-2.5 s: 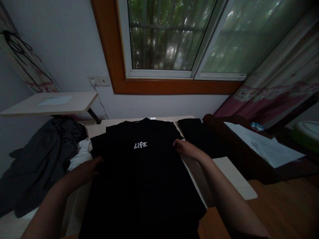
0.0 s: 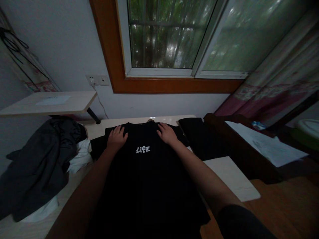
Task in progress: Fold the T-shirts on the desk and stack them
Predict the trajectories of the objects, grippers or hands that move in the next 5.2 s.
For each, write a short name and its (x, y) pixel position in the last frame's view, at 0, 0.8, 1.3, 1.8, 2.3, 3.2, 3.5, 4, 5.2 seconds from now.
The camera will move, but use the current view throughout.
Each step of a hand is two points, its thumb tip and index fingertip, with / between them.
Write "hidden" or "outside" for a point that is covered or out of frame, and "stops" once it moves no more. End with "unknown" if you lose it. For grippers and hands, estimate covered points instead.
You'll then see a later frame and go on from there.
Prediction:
left hand: (126, 134)/(123, 128) (124, 133)/(122, 126) (123, 133)/(122, 127) (123, 133)/(123, 128) (123, 133)/(123, 128) (146, 140)/(143, 141) (152, 143)/(151, 142) (148, 147)/(151, 143) (129, 140)/(125, 133)
right hand: (158, 131)/(158, 125) (176, 135)/(175, 129) (176, 136)/(176, 130) (181, 129)/(182, 126) (165, 148)/(159, 143) (178, 149)/(175, 146) (179, 148)/(177, 147) (179, 149)/(174, 148) (153, 135)/(154, 129)

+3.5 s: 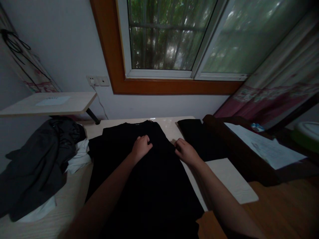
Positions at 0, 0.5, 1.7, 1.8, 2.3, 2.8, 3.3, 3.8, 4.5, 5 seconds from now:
black T-shirt with white lettering: (141, 175) (140, 175) (140, 175) (140, 175) (140, 175) (143, 175) (148, 173) stops
left hand: (150, 144)/(149, 143) (147, 148)/(150, 144) (128, 140)/(124, 134) (126, 140)/(123, 133) (126, 140)/(126, 133) (131, 142)/(130, 136) (134, 138)/(132, 131) (134, 135)/(131, 128) (133, 130)/(128, 124) (139, 132)/(136, 126)
right hand: (177, 149)/(175, 148) (177, 151)/(172, 149) (152, 136)/(153, 130) (154, 135)/(155, 129) (158, 134)/(160, 130) (165, 133)/(165, 131) (174, 134)/(172, 131) (159, 135)/(158, 130) (157, 130)/(158, 126) (155, 132)/(157, 127)

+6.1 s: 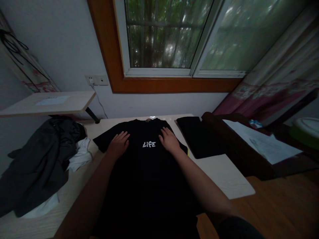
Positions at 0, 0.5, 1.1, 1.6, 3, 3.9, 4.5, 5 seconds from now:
left hand: (128, 141)/(131, 135) (105, 138)/(103, 133) (100, 135)/(98, 130) (130, 133)/(132, 131) (109, 154)/(114, 150) stops
right hand: (160, 136)/(161, 130) (160, 135)/(161, 130) (161, 136)/(160, 130) (161, 135)/(160, 131) (125, 159)/(123, 155) (134, 132)/(131, 131) (128, 132)/(126, 123) (124, 136)/(123, 131)

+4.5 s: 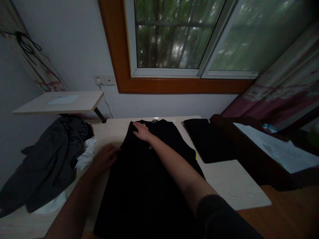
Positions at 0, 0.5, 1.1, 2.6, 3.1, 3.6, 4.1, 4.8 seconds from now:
left hand: (116, 155)/(121, 151) (117, 156)/(120, 153) (120, 156)/(122, 155) (140, 132)/(139, 126) (139, 131)/(138, 125) (133, 137)/(136, 134) (127, 152)/(128, 151) (122, 152)/(124, 145)
right hand: (134, 132)/(132, 123) (130, 136)/(129, 131) (132, 142)/(131, 135) (163, 130)/(164, 125) (170, 136)/(169, 129) (178, 146)/(175, 140) (183, 151)/(182, 144) (179, 146)/(179, 138)

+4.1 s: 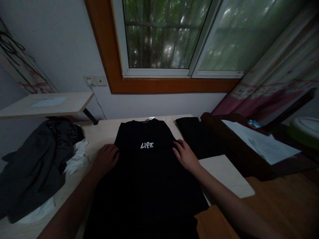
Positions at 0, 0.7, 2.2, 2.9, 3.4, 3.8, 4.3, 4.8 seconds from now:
black T-shirt with white lettering: (146, 171) (144, 167) (140, 154) (140, 155) (140, 158) (140, 157) (139, 152) (139, 148)
left hand: (118, 153)/(120, 152) (114, 153)/(116, 146) (110, 144)/(112, 136) (105, 167)/(108, 158) (104, 158)/(107, 151) (108, 146)/(108, 139) (107, 139)/(109, 132) (108, 134)/(110, 128)
right hand: (174, 149)/(173, 142) (170, 144)/(170, 137) (167, 134)/(167, 126) (178, 149)/(176, 140) (175, 144)/(173, 138) (169, 138)/(168, 133) (168, 132)/(168, 127) (167, 129)/(167, 124)

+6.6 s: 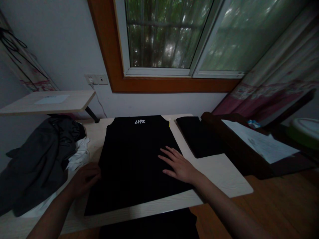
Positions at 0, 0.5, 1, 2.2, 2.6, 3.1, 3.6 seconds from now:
black T-shirt with white lettering: (139, 148) (139, 148) (139, 148) (140, 144) (139, 140) stops
left hand: (100, 175)/(100, 180) (97, 173)/(94, 184) (99, 174)/(98, 181) (107, 143)/(109, 136) (108, 137)/(110, 131) (121, 168)/(124, 167) (125, 180)/(129, 180)
right hand: (165, 172)/(159, 157) (171, 160)/(165, 152) (176, 154)/(173, 149) (168, 136)/(168, 130) (167, 132)/(167, 127) (165, 160)/(163, 160) (159, 181)/(158, 173)

